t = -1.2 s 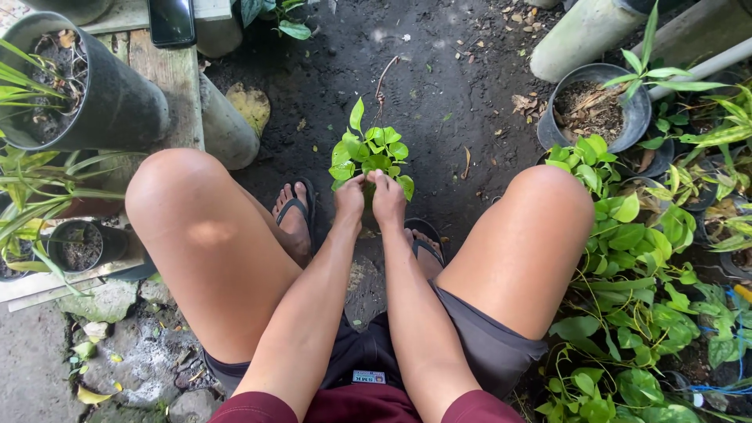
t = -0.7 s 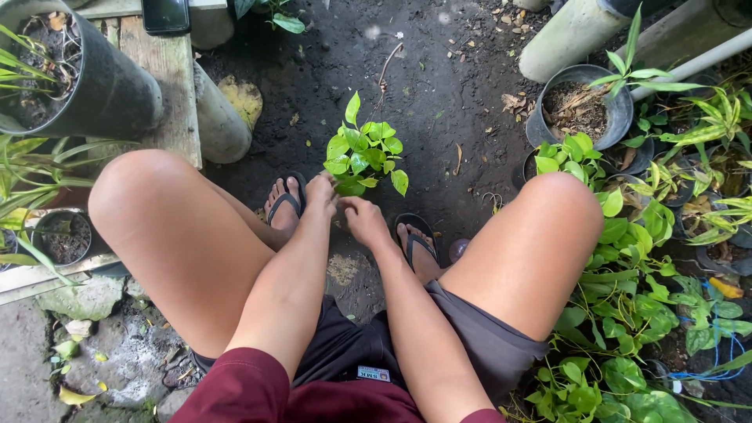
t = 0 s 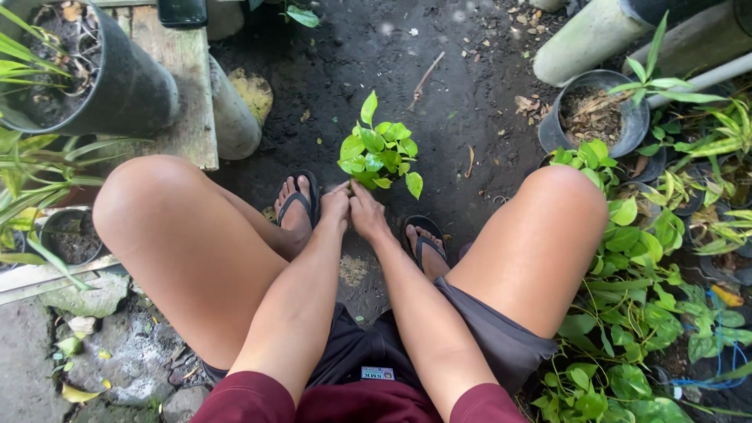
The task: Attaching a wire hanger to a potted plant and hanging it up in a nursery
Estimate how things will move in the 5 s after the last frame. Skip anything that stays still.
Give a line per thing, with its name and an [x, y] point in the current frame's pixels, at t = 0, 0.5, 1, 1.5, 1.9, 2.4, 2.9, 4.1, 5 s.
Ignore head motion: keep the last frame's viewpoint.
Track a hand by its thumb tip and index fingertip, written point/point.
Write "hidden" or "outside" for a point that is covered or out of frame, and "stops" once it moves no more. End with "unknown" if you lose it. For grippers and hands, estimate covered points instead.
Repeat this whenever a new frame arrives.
potted green pothos with wire hanger: [376, 157] [376, 158] [388, 158] [388, 158] [399, 159] [394, 171] [393, 223] [437, 70] hidden
left hand: [353, 190]/[353, 181] [346, 175]/[363, 178] [363, 138]/[344, 127] [410, 128]/[382, 95] [406, 124]/[402, 109] [413, 125]/[418, 122] [466, 60]/[469, 18] [443, 19]/[454, 19] unknown
right hand: [351, 196]/[353, 178] [353, 187]/[354, 179] [402, 185]/[418, 176] [420, 171]/[410, 175] [397, 151]/[412, 131] [386, 149]/[402, 125] [442, 85]/[426, 105] outside unknown

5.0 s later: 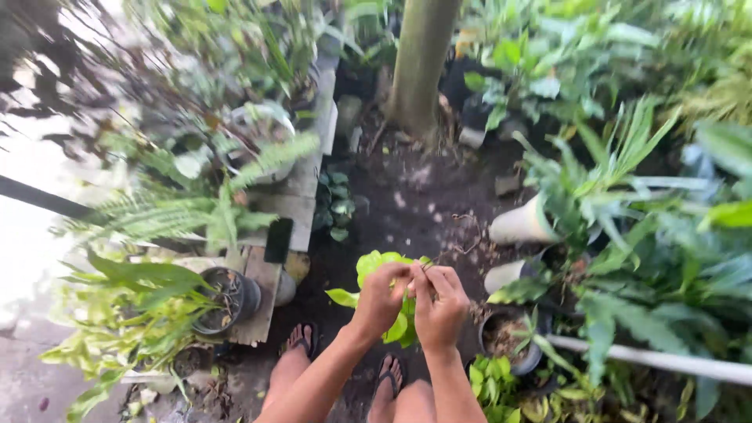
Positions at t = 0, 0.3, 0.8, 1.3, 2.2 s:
potted green pothos with wire hanger: [388, 300] [411, 310] outside hidden hidden
left hand: [410, 275]/[416, 273] [416, 224]/[426, 223] outside unknown
right hand: [418, 268]/[412, 286] [425, 208]/[415, 215] outside unknown

